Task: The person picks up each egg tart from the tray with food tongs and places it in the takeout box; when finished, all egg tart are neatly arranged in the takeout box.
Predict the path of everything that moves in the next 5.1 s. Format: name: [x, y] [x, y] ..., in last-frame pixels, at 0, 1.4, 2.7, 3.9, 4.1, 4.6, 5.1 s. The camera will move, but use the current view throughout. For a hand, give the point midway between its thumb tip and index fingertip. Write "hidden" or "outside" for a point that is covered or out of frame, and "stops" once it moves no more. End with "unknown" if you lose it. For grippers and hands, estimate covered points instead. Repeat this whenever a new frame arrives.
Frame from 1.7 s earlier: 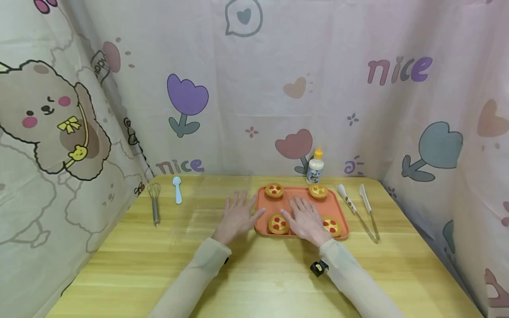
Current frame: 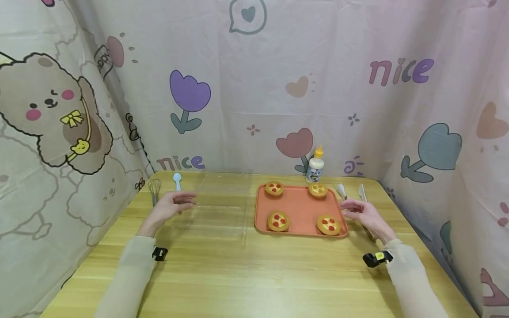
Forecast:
white-tipped metal food tongs: [355, 199] [355, 199] [351, 198] [351, 217] [355, 220] [359, 224] [359, 226]
left hand: [187, 201] [175, 208] stops
right hand: [340, 210] [359, 222] [362, 214] [364, 222] [368, 224] [374, 227] [373, 229]

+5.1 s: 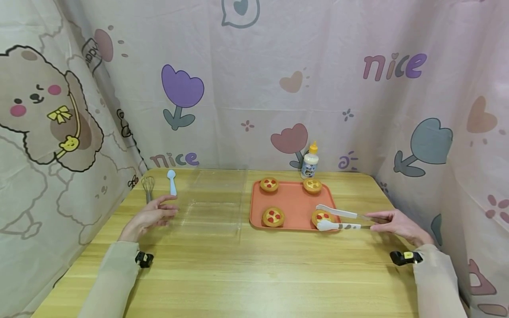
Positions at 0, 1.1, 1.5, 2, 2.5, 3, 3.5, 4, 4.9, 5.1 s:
white-tipped metal food tongs: [352, 221] [348, 219] [348, 219] [341, 215] [327, 208] [316, 202] [302, 199] [289, 197] [262, 197] [258, 196]
egg tart with red topping: [323, 219] [320, 217] [320, 216] [313, 210] [300, 203] [290, 197] [275, 195] [263, 192] [236, 194] [232, 193]
right hand: [367, 223] [364, 222] [363, 223] [356, 219] [342, 212] [329, 207] [314, 203] [300, 201] [271, 200] [267, 199]

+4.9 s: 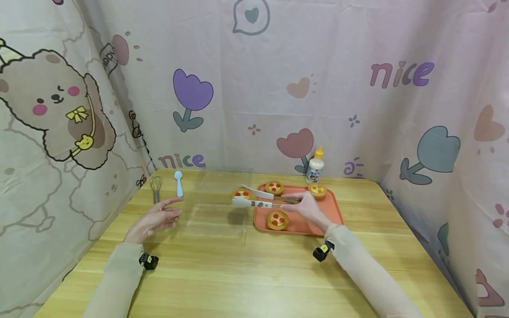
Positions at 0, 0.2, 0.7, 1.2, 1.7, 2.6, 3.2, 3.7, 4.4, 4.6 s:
white-tipped metal food tongs: [266, 200] [263, 199] [254, 199] [245, 199] [236, 201] stops
egg tart with red topping: [241, 196] [238, 195] [229, 196] [221, 199] [212, 201] [208, 204] stops
right hand: [276, 203] [272, 202] [261, 202] [252, 203] [242, 203] [236, 203] stops

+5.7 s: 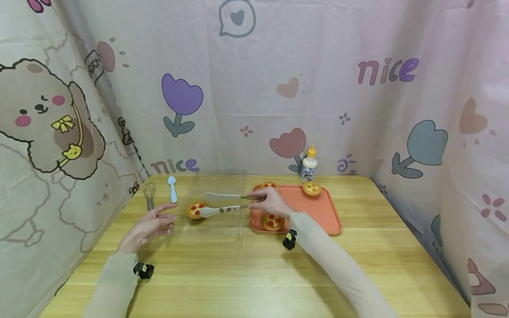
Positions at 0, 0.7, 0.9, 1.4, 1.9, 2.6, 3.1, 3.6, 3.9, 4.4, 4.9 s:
white-tipped metal food tongs: [235, 202] [256, 202] [263, 202] [276, 200] [284, 199] [296, 205] [300, 213] [303, 215] [301, 215] [299, 214] [295, 211]
egg tart with red topping: [273, 222] [273, 222] [273, 222] [273, 222] [273, 222] [273, 222] [273, 222] [273, 222] [271, 219] [269, 217] [265, 212]
right hand: [242, 203] [265, 206] [272, 207] [285, 203] [294, 203] [307, 208] [310, 214] [313, 216] [312, 216] [310, 216] [306, 213]

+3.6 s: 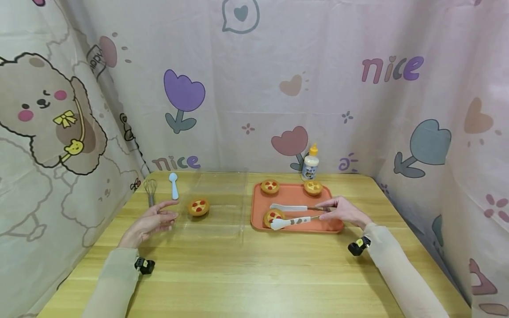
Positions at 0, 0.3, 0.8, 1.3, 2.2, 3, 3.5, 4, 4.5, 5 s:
white-tipped metal food tongs: [304, 214] [302, 214] [300, 212] [296, 209] [286, 202] [272, 202] [262, 206] [255, 209] [247, 210] [241, 210]
egg tart with red topping: [274, 218] [274, 217] [272, 215] [267, 210] [256, 203] [242, 202] [232, 206] [225, 211] [219, 213] [212, 216]
right hand: [314, 215] [313, 215] [311, 214] [307, 211] [297, 205] [282, 204] [272, 206] [263, 210] [255, 209] [248, 210]

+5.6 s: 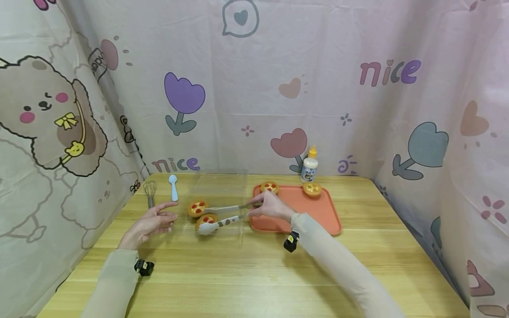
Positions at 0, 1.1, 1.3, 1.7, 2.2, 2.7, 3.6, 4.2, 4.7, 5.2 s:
white-tipped metal food tongs: [235, 214] [238, 211] [238, 211] [238, 210] [237, 211] [234, 213] [236, 211] [233, 212] [242, 207] [254, 202]
egg tart with red topping: [207, 223] [205, 225] [204, 225] [205, 224] [202, 224] [199, 225] [196, 225] stops
right hand: [240, 212] [246, 210] [246, 209] [245, 210] [245, 210] [241, 212] [244, 210] [241, 212] [249, 207] [263, 203]

